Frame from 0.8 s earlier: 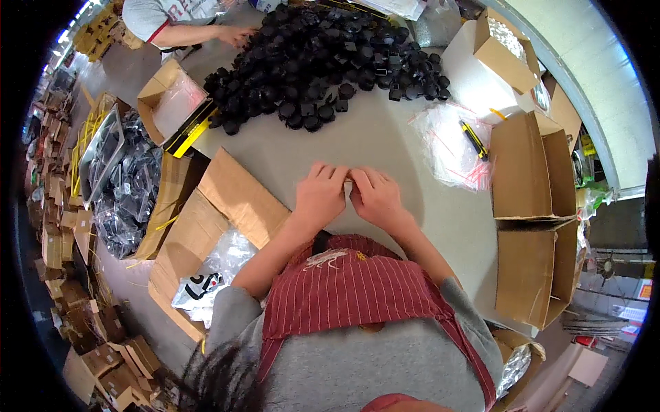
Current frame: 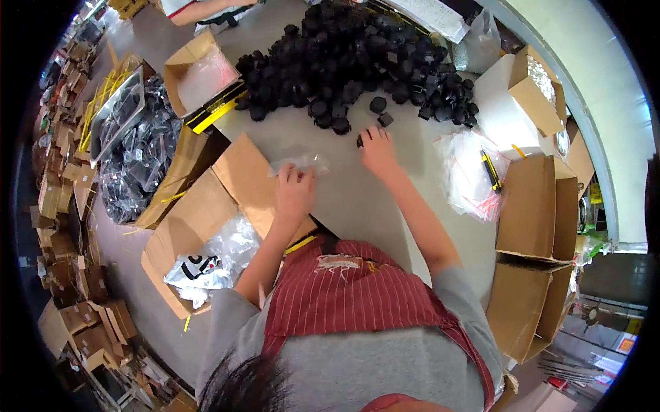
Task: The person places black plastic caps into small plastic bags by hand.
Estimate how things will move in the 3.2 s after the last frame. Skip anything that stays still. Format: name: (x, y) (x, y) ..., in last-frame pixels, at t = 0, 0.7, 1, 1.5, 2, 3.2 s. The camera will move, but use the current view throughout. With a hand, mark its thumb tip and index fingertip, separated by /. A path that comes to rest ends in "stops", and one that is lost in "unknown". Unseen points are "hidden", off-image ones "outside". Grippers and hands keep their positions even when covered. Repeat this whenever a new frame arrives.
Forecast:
small clear plastic bag: (299, 164) (314, 128) (321, 180) (325, 186) (317, 187) (332, 182)
black plastic cap piece: (361, 140) (375, 188) (369, 195) (354, 197) (338, 193) (358, 192)
left hand: (312, 178)/(311, 170) (334, 151)/(328, 148) (340, 194)/(333, 193) (336, 208)/(333, 202) (341, 209)/(340, 203) (354, 214)/(347, 209)
right hand: (360, 152)/(361, 132) (378, 198)/(386, 188) (372, 207)/(375, 200) (365, 196)/(361, 199) (350, 204)/(345, 193) (361, 195)/(368, 191)

